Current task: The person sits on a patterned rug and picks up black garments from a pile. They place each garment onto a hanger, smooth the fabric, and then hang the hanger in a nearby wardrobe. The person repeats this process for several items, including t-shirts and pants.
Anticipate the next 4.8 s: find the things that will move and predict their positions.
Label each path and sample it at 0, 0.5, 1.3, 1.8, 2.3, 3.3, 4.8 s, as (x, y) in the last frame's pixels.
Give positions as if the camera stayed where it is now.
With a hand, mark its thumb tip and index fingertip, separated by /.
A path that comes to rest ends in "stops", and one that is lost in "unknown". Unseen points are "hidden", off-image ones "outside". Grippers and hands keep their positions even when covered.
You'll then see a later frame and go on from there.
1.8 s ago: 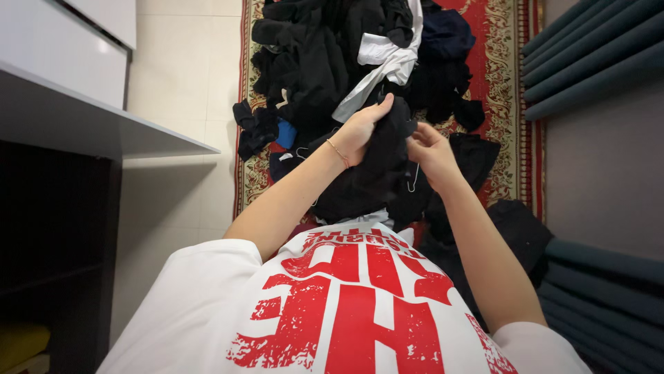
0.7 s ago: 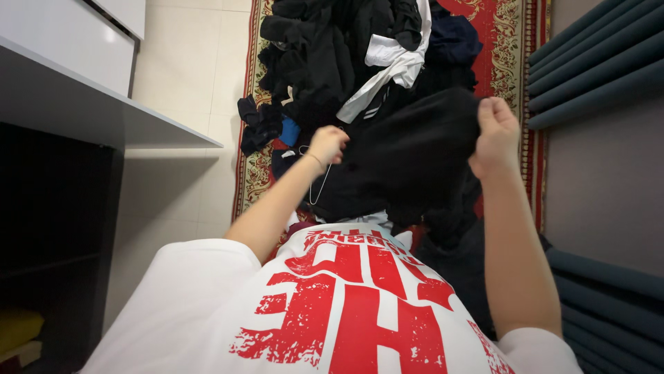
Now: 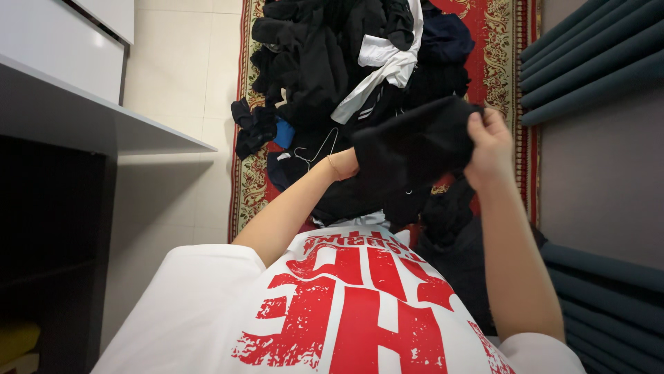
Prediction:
black t-shirt with small chest logo: (413, 148) (414, 145) (422, 148) (425, 124) (374, 141) (398, 178) (397, 165)
left hand: (382, 147)/(395, 147) (365, 142)/(371, 142) (395, 142)/(386, 135) (405, 107)/(410, 106) (346, 80)/(341, 82) (407, 148)/(414, 154) (362, 110)/(370, 112)
right hand: (473, 113)/(468, 110) (493, 112)/(481, 107) (491, 111)/(471, 103) (457, 114)/(466, 112) (435, 159)/(439, 167) (449, 119)/(458, 119) (479, 163)/(464, 158)

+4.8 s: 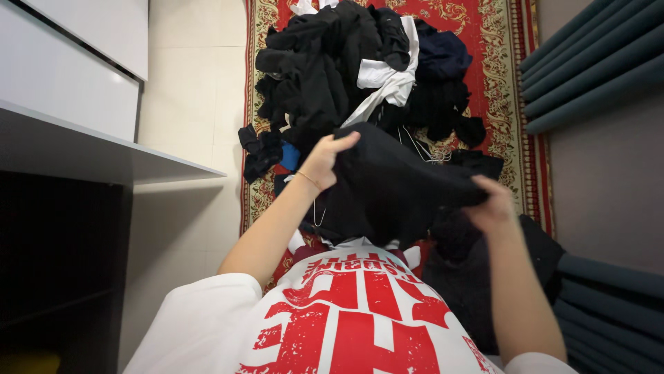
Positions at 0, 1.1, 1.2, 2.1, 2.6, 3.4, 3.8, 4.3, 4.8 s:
black t-shirt with small chest logo: (394, 185) (370, 157) (360, 149) (345, 167) (363, 162) (373, 169) (380, 159) (392, 128) (421, 120)
left hand: (355, 135)/(363, 136) (306, 88)/(312, 94) (294, 86)/(302, 88) (289, 92)/(295, 93) (284, 101)/(302, 102) (357, 96)/(369, 94) (322, 89)/(316, 96) (311, 96)/(310, 77) (347, 106)/(350, 80)
right hand: (478, 178)/(463, 173) (460, 158)/(474, 144) (456, 148)/(464, 127) (408, 209)/(398, 194) (458, 174)/(462, 138) (399, 183)/(418, 158) (452, 129)/(451, 127) (494, 50)/(486, 55) (547, 23)/(529, 23)

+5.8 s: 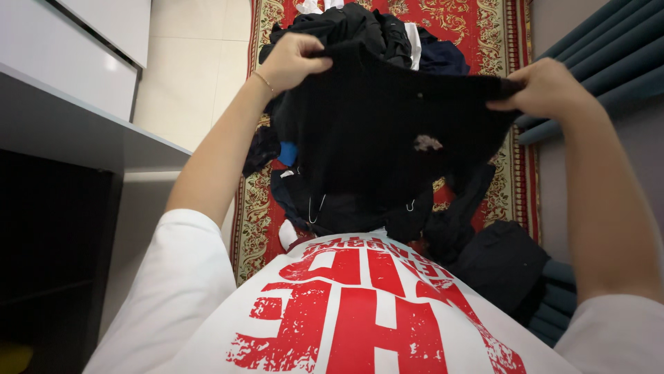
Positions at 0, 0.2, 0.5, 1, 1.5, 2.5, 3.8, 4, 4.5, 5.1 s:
black t-shirt with small chest logo: (382, 125) (376, 122) (377, 116) (367, 123) (346, 199) (325, 206) (334, 196) (345, 193) (359, 187) (352, 191)
grey wire hanger: (315, 206) (315, 206) (315, 206) (315, 206) (315, 206) (315, 206) (373, 193) (386, 202) (378, 188) (405, 201)
left hand: (330, 65)/(328, 63) (322, 48)/(322, 44) (299, 39)/(303, 33) (289, 60)/(288, 59) (296, 216)/(290, 218) (305, 186)/(304, 186) (329, 193)/(326, 192) (332, 192)/(333, 192) (349, 171)/(349, 175) (342, 168)/(340, 173)
right hand: (493, 110)/(500, 92) (480, 98)/(491, 82) (474, 81)/(487, 74) (474, 90)/(475, 88) (420, 235)/(424, 239) (352, 167)/(351, 158) (368, 189)/(373, 192) (386, 208)/(397, 211) (385, 201)/(392, 189) (420, 200)/(414, 208)

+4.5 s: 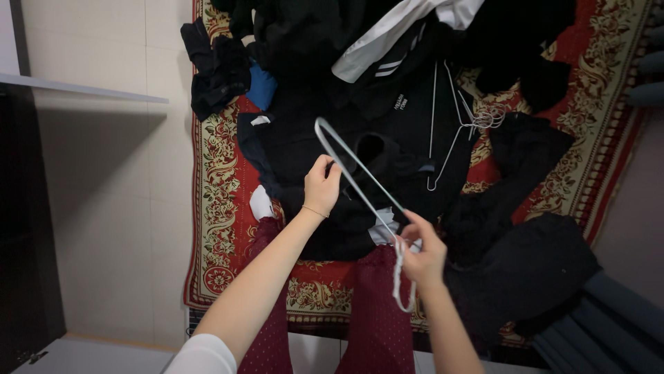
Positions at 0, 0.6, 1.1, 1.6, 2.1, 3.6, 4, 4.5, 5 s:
black t-shirt with small chest logo: (351, 192) (339, 199) (335, 201) (332, 186) (347, 169) (341, 183) (337, 187) (335, 190) (361, 189)
grey wire hanger: (382, 208) (431, 249) (399, 249) (396, 235) (412, 229) (342, 191) (378, 233) (383, 236) (378, 202)
left hand: (338, 163)/(338, 166) (327, 158)/(323, 163) (385, 213)/(379, 209) (386, 214)/(375, 213) (387, 211)/(382, 197) (324, 195)/(293, 192) (361, 237)/(331, 230) (370, 241)/(340, 232) (361, 211)/(328, 207)
right hand: (389, 235)/(404, 215) (450, 248)/(437, 256) (396, 214)/(392, 226) (398, 214)/(409, 197) (395, 213)/(398, 212) (492, 221)/(497, 219) (370, 236)/(380, 204) (369, 226)/(371, 208) (410, 214)/(415, 214)

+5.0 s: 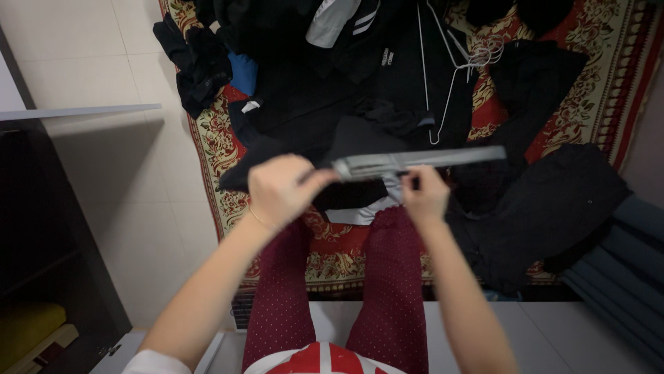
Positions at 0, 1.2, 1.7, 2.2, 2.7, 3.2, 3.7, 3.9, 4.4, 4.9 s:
black t-shirt with small chest logo: (342, 156) (347, 175) (343, 202) hidden hidden hidden hidden hidden outside outside
grey wire hanger: (358, 166) (331, 173) (366, 181) hidden hidden hidden hidden hidden hidden hidden
left hand: (337, 179)/(306, 181) (305, 171)/(272, 167) (330, 178)/(286, 179) unknown
right hand: (402, 172)/(406, 171) (452, 195)/(457, 187) (501, 195)/(499, 188) unknown

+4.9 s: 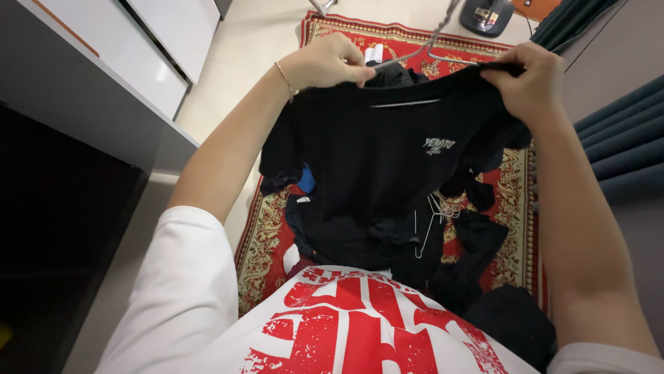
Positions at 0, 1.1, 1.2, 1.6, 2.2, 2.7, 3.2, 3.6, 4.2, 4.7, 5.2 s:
black t-shirt with small chest logo: (384, 151) (381, 135) (370, 131) (308, 161) (204, 194) outside outside hidden hidden hidden outside
grey wire hanger: (420, 71) (403, 51) (391, 42) (309, 78) (116, 95) outside hidden hidden hidden hidden hidden
left hand: (374, 76)/(359, 86) (402, 24)/(406, 36) (366, 34)/(366, 44) (240, 91)/(236, 77) (5, 123)/outside outside outside outside unknown
right hand: (489, 74)/(499, 69) (467, 95)/(456, 83) (463, 85)/(454, 75) (413, 88)/(400, 75) (289, 137)/(268, 135) outside outside unknown

